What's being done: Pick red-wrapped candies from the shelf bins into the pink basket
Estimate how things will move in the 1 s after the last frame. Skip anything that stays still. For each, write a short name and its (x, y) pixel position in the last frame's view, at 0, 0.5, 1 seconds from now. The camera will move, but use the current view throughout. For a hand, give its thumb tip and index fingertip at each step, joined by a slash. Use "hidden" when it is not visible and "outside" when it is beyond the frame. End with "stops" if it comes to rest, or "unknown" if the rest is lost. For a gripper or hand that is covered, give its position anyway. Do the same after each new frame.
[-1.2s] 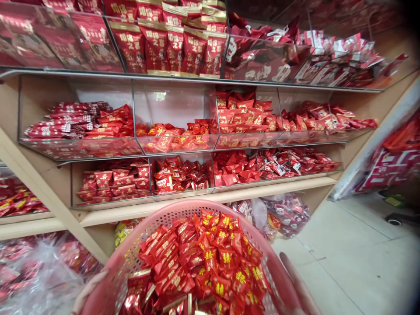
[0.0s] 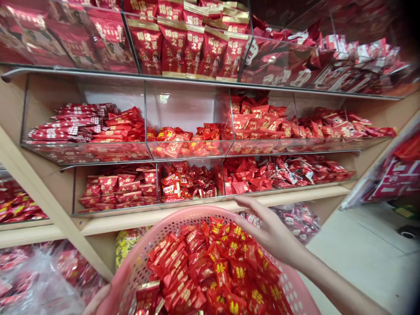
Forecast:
right hand: (240, 219)/(236, 200) (198, 186)/(201, 174) (205, 185)/(206, 175)

